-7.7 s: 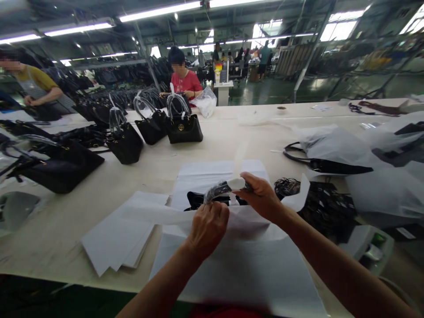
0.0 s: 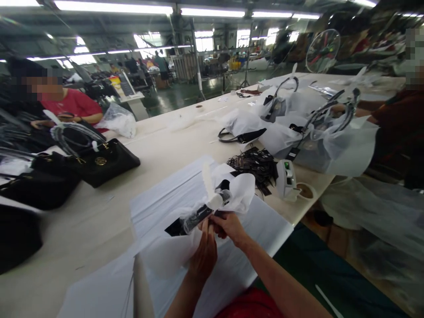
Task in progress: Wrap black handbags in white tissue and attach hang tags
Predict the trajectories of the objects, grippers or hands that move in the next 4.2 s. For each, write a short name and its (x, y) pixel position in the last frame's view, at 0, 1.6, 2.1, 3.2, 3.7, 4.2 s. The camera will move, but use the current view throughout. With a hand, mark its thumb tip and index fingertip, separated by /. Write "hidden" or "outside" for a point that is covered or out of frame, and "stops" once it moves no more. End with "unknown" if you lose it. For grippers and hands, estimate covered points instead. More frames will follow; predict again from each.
black hang tag with cord: hidden (271, 195) (269, 243) hidden hidden (238, 265)
right hand: (207, 212)/(213, 226) (270, 199)/(271, 199) (280, 260)/(267, 246) unknown

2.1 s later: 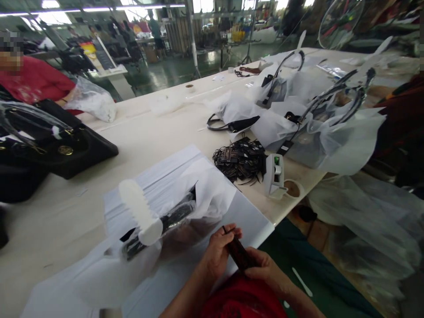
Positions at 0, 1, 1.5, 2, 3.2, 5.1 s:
black hang tag with cord: (240, 254) hidden hidden (200, 282) (176, 258) (171, 263)
left hand: (235, 235)/(236, 226) (189, 208)/(197, 209) unknown

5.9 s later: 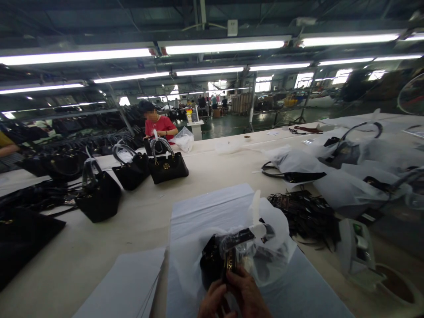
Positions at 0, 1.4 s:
left hand: (232, 317)/(231, 289) (219, 279)/(226, 278)
right hand: (226, 273)/(226, 269) (234, 277)/(235, 260)

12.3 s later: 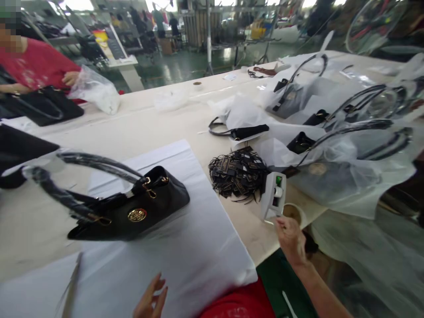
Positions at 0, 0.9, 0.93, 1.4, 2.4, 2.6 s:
white tissue sheet: (176, 247) (176, 247) (176, 247) (176, 247) (147, 214) (147, 206)
right hand: (272, 224)/(272, 224) (194, 309)/(181, 295) (194, 308)/(181, 295) (185, 308)/(177, 282) (127, 209)/(123, 195) (130, 191)/(129, 187)

